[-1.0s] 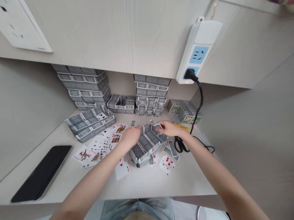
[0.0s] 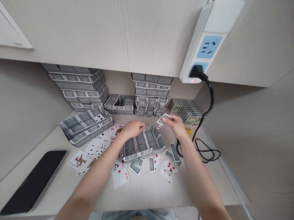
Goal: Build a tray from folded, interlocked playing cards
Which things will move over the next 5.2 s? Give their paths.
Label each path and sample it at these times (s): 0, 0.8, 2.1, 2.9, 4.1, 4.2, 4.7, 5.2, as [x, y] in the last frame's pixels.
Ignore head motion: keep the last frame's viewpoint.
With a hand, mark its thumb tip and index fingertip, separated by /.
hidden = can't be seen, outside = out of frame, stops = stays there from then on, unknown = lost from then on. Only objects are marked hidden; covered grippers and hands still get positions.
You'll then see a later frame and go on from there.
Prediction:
folded grey-backed playing card: [164, 119] [154, 124] [153, 125] stops
left hand: [145, 128]/[143, 130] [147, 127]/[148, 126] [147, 127]/[149, 127] [148, 127]/[148, 127] [146, 130]/[144, 129] stops
right hand: [163, 119]/[163, 119] [156, 125]/[154, 126] [157, 127]/[156, 127] [154, 125]/[153, 126] [158, 124]/[154, 124] stops

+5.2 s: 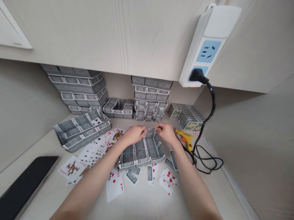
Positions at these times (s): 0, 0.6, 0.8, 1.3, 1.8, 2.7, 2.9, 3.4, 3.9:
right hand: [158, 129]/[154, 130] [158, 130]/[154, 130] [158, 130]/[154, 130] [155, 131]/[152, 130] [153, 131]/[147, 130] [151, 131]/[147, 131] [152, 131]/[148, 132] [152, 132]/[150, 134] [149, 132]/[146, 132]

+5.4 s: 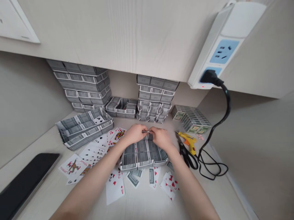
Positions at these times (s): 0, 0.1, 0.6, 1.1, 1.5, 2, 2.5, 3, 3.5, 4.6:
right hand: [152, 132]/[150, 133] [152, 132]/[150, 132] [152, 132]/[150, 132] [153, 132]/[150, 132] [156, 133]/[154, 134] [156, 132]/[155, 134] [156, 133]/[155, 134] [156, 133]/[155, 134] stops

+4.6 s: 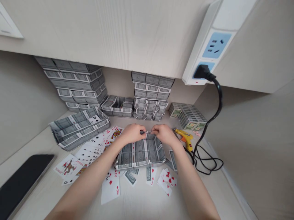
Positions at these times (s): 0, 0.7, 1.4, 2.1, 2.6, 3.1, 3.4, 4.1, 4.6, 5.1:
grey tray of interlocked playing cards: [141, 150] [140, 151] [140, 152] [140, 152] [138, 147] [137, 149] [137, 149] [146, 152] [146, 153] [147, 151]
left hand: [146, 135]/[145, 134] [146, 134]/[145, 134] [146, 135]/[145, 134] [147, 134]/[145, 135] [126, 134]/[119, 139] [121, 131]/[122, 134] [128, 130]/[125, 133] [140, 127]/[139, 132] [142, 131]/[142, 131] [139, 128]/[139, 131]
right hand: [153, 132]/[152, 134] [154, 133]/[152, 134] [152, 132]/[150, 134] [153, 134]/[150, 135] [155, 136]/[153, 135] [146, 134]/[146, 139] [146, 134]/[146, 139] [148, 129]/[147, 132] [148, 130]/[146, 132] [161, 123]/[158, 125]

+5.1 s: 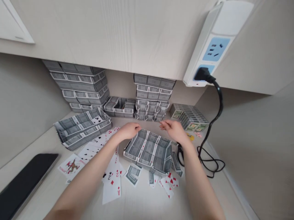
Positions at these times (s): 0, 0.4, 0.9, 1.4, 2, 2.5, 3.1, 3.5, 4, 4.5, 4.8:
grey tray of interlocked playing cards: [148, 151] [148, 148] [151, 151] [156, 156] [154, 155] [145, 131] [157, 135] [157, 135] [160, 137] stops
two of clubs playing card: [108, 175] [108, 175] [108, 175] [108, 175] [108, 175] [108, 175] [108, 175] [108, 175] [119, 169] [126, 164] [127, 160]
ace of diamonds playing card: [112, 191] [112, 191] [112, 191] [112, 191] [112, 191] [112, 191] [112, 191] [112, 191] [116, 188] [119, 181] [119, 181]
spread of face-up playing cards: [90, 153] [90, 153] [90, 153] [90, 153] [90, 153] [90, 153] [90, 153] [90, 153] [94, 153] [100, 149] [101, 148]
left hand: [141, 128]/[140, 131] [132, 135]/[126, 137] [146, 136]/[145, 139] [148, 141]/[147, 144] [148, 139]/[151, 132] [137, 126]/[140, 118] [142, 128]/[145, 126] [130, 137]/[133, 130] [120, 169]/[121, 147] [131, 150]/[136, 140] [131, 148]/[133, 140]
right hand: [162, 123]/[159, 126] [162, 128]/[159, 125] [159, 129]/[160, 129] [159, 128]/[160, 131] [156, 130]/[154, 130] [172, 116]/[170, 113] [164, 132]/[163, 124] [164, 128]/[165, 125] [158, 127]/[154, 127] [120, 178]/[129, 155] [123, 176]/[128, 153]

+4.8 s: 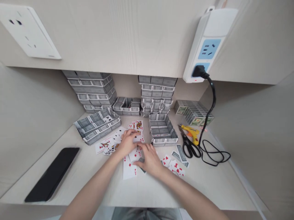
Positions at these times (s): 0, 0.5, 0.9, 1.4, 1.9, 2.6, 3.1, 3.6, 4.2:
two of clubs playing card: [137, 150] [140, 146] [144, 143] [145, 142] [144, 143] [146, 144] stops
left hand: [139, 142]/[141, 135] [140, 138]/[140, 133] [143, 147]/[147, 130] [143, 155]/[149, 136] [144, 148]/[148, 143] [147, 145]/[145, 143] [146, 145]/[146, 141] [147, 144]/[145, 142] [146, 145]/[144, 143]
right hand: [134, 165]/[137, 146] [138, 158]/[144, 135] [139, 157]/[148, 134] [142, 154]/[150, 136] [144, 150]/[149, 141] [149, 144]/[150, 145] stops

